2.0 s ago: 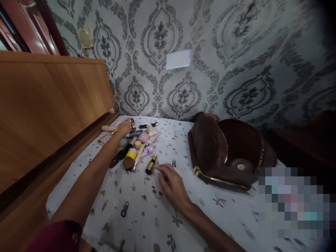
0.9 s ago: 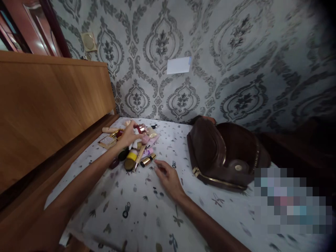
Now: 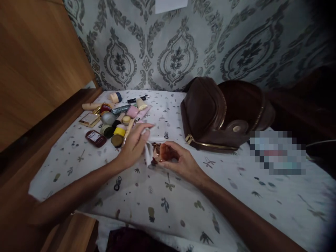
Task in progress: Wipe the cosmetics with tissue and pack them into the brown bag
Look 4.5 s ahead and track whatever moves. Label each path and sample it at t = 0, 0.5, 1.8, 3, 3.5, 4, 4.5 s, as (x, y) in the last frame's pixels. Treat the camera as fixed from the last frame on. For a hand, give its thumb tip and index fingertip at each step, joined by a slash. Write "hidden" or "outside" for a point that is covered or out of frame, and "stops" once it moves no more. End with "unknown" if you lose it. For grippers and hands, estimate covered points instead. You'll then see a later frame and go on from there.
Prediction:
red jar with rose-gold lid: (161, 153) (159, 150) (157, 147) (161, 154) (157, 158) stops
left hand: (149, 133)/(155, 130) (159, 159)/(159, 134) (141, 143)/(145, 140) (163, 162)/(156, 143) (155, 147)/(151, 152) (150, 140)/(150, 144) (152, 145)/(155, 143)
right hand: (158, 161)/(159, 147) (158, 162)/(157, 146) (155, 154)/(159, 145) (153, 162)/(156, 140) (151, 167)/(151, 146) (152, 167)/(152, 145) (154, 165)/(155, 144)

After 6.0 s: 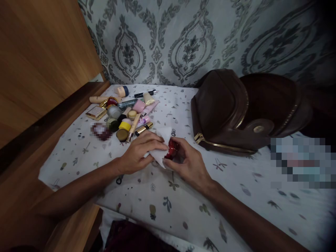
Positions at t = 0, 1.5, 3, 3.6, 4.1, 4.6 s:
white tissue: (160, 149) (158, 147) (159, 146) (149, 150) (160, 142) hidden
left hand: (155, 150)/(168, 149) (161, 149)/(166, 129) (160, 152)/(165, 135) (154, 137)/(153, 134) (157, 141)/(161, 138) (164, 159)/(156, 158)
right hand: (161, 156)/(168, 140) (168, 155)/(171, 137) (164, 155)/(167, 141) (169, 154)/(168, 136) stops

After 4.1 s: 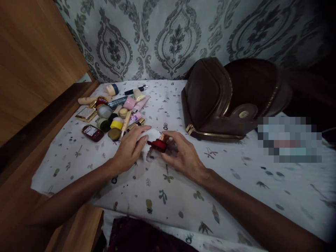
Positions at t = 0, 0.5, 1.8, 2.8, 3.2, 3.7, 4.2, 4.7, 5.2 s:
red jar with rose-gold lid: (160, 143) (158, 139) (158, 141) (153, 144) (155, 145) (154, 146) (155, 135) (156, 145) (162, 135)
white tissue: (150, 137) hidden (146, 139) (141, 140) (145, 143) (151, 139) (149, 147) (148, 139) (155, 146)
left hand: (147, 136)/(151, 133) (154, 153)/(148, 154) (144, 141)/(150, 136) (137, 143)/(146, 139) (135, 146)/(148, 141) (139, 143)/(154, 138) (140, 153)/(153, 147) (137, 142)/(153, 134) (144, 149)/(161, 143)
right hand: (162, 149)/(160, 136) (161, 148)/(160, 134) (158, 149)/(160, 130) (155, 146)/(152, 132) (156, 149)/(153, 131) (158, 151)/(154, 130) (157, 148)/(157, 128) (158, 144)/(159, 138) (162, 136)/(159, 131)

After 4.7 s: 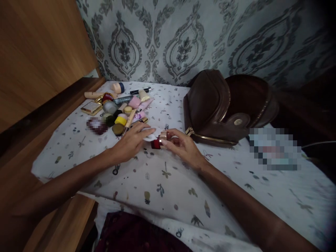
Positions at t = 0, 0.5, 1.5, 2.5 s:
red jar with rose-gold lid: (159, 141) (165, 133) (166, 140) (168, 139)
white tissue: (152, 135) (159, 142) (160, 135) (156, 137)
left hand: (141, 137)/(157, 131) (147, 144)/(165, 140) (146, 139)/(166, 131) (150, 135)/(161, 133)
right hand: (162, 141)/(162, 136) (166, 134)/(162, 129) (168, 133)/(168, 132) (175, 133)/(167, 135)

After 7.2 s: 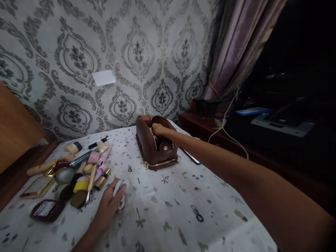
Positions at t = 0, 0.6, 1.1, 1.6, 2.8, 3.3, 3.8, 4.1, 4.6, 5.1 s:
white tissue: (120, 194) (114, 191) (57, 173) hidden hidden hidden (64, 169) (77, 165) (103, 192) (108, 180)
frosted gray jar with gold lid: (65, 175) (65, 175) (65, 175) (65, 175) (65, 175) (65, 175) (64, 177) (82, 180) (120, 186) (122, 187)
red jar with gold trim: (62, 165) (62, 165) hidden hidden (58, 163) (78, 152) stops
left hand: (127, 184)/(124, 191) (121, 183)/(118, 192) (64, 170)/(64, 176) (64, 160)/(56, 162) (63, 159)/(58, 156) (75, 149)/(73, 148) (69, 176)/(61, 170) (84, 173)/(78, 159) (106, 192)/(103, 194) (112, 177)/(112, 182)
right hand: (146, 129)/(148, 126) (134, 171)/(128, 171) (116, 185)/(117, 184) (114, 187)/(117, 187) (115, 188)/(117, 188) (117, 187)/(118, 188) (116, 188)/(117, 188) (116, 186)/(115, 185) (117, 202)/(117, 181) (118, 203)/(117, 182)

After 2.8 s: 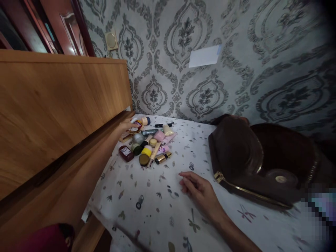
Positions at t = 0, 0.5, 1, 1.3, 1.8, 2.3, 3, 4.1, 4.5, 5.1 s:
white tissue: hidden hidden (140, 133) (154, 136) (170, 171) (182, 165) (192, 175) (199, 172) (189, 169) (176, 166)
frosted gray jar with gold lid: (138, 138) (138, 138) (137, 139) (149, 149) (184, 177) (184, 180) (194, 184) (195, 188) (193, 190) (179, 188)
red jar with gold trim: (136, 127) (149, 125) stops
left hand: (140, 126)/(137, 122) (149, 122)/(147, 121) (142, 140)/(138, 133) (157, 145)/(155, 132) (173, 174)/(169, 173) (187, 166)/(186, 171) (192, 178)/(200, 173) (192, 192)/(209, 180) (196, 190)/(206, 173) (178, 165)/(180, 161)
right hand: (181, 176)/(178, 176) (182, 176)/(178, 177) (181, 177)/(178, 176) (183, 175)/(178, 173) (182, 190)/(182, 171) (181, 191)/(182, 171) (183, 190)/(183, 171) (185, 189)/(180, 176) (189, 192)/(183, 171) (177, 196)/(187, 167)

